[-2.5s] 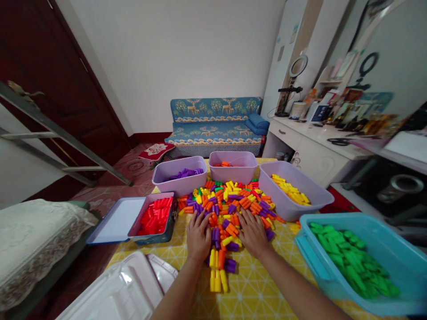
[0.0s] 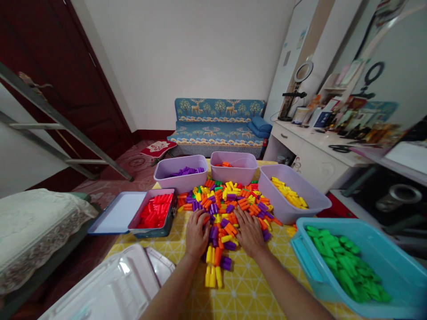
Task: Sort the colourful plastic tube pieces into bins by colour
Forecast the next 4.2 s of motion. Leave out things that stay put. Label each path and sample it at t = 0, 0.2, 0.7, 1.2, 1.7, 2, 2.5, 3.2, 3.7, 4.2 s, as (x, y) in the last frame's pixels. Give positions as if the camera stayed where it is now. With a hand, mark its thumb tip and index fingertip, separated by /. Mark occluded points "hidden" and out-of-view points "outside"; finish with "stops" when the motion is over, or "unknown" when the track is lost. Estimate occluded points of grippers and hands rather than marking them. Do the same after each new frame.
yellow plastic tube piece: hidden hidden hidden hidden (235, 217) (283, 148) hidden hidden hidden hidden
left hand: (207, 222)/(210, 216) (206, 221)/(211, 216) (215, 224)/(223, 220) (216, 218)/(218, 216) (234, 222)/(234, 221) (263, 172)/(255, 157) (194, 203)/(189, 193) (198, 202)/(193, 197) (213, 203)/(215, 196) (202, 195)/(199, 190)

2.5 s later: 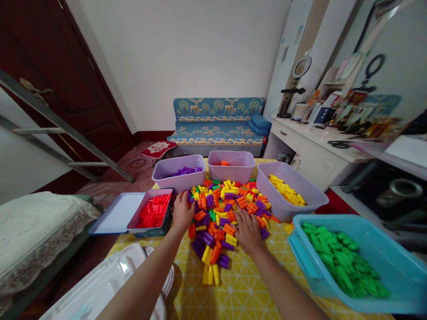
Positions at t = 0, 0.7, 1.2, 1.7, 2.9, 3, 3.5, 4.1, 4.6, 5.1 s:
left hand: (192, 202)/(188, 192) (197, 201)/(192, 196) (210, 201)/(212, 195) (201, 194)/(198, 189) (195, 212)/(195, 206) (199, 209)/(199, 204) (203, 209)/(202, 201) stops
right hand: (235, 224)/(234, 212) (235, 224)/(234, 212) (236, 224)/(234, 212) (236, 225)/(234, 212) (237, 225)/(235, 213) (237, 225)/(235, 213) (238, 225)/(236, 212) (235, 216)/(230, 211) (218, 222)/(215, 219) (247, 207)/(242, 203)

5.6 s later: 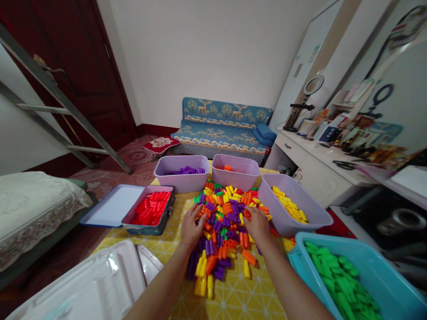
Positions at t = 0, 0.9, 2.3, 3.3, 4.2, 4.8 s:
right hand: (248, 216)/(245, 207) (241, 208)/(242, 207) (228, 216)/(226, 211) (234, 220)/(230, 219) (229, 226)/(226, 219) (221, 224)/(217, 220)

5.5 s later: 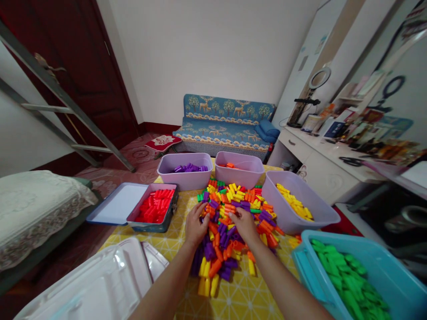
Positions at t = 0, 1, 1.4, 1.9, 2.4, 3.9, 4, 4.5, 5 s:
right hand: (230, 214)/(229, 217) (224, 228)/(222, 222) (226, 199)/(228, 188) (221, 222)/(219, 214) (242, 213)/(238, 209) (258, 199)/(259, 195) (252, 201)/(256, 195) (228, 206)/(226, 200) (253, 204)/(253, 200)

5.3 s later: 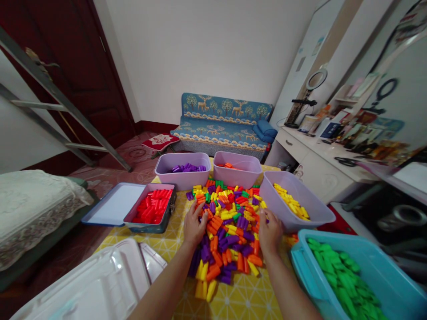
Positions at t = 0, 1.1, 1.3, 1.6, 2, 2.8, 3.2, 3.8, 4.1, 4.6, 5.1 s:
right hand: (261, 210)/(258, 208) (238, 205)/(236, 198) (256, 224)/(258, 214) (258, 245)/(266, 234) (219, 208)/(222, 202) (253, 221)/(253, 217) (255, 213)/(253, 215) (252, 214)/(249, 219) (246, 227)/(243, 224) (248, 223)/(244, 222) (241, 225)/(233, 214)

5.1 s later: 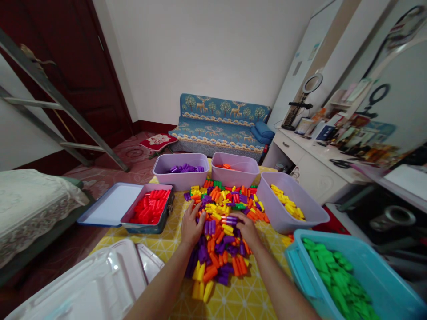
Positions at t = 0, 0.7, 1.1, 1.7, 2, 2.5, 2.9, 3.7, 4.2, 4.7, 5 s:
green plastic tube piece: (240, 206) (240, 206) (240, 206) (240, 220) (239, 223) (236, 228) (237, 231) (235, 227) (237, 233) (275, 223) (333, 245)
right hand: (238, 225)/(231, 214) (237, 219)/(234, 218) (243, 215)/(239, 202) (238, 207)/(237, 212) (237, 209)/(240, 222) (230, 216)/(231, 215) (235, 212)/(233, 219) (233, 209)/(233, 211) (236, 206)/(237, 218) (283, 214)/(282, 214) (354, 247)/(342, 233)

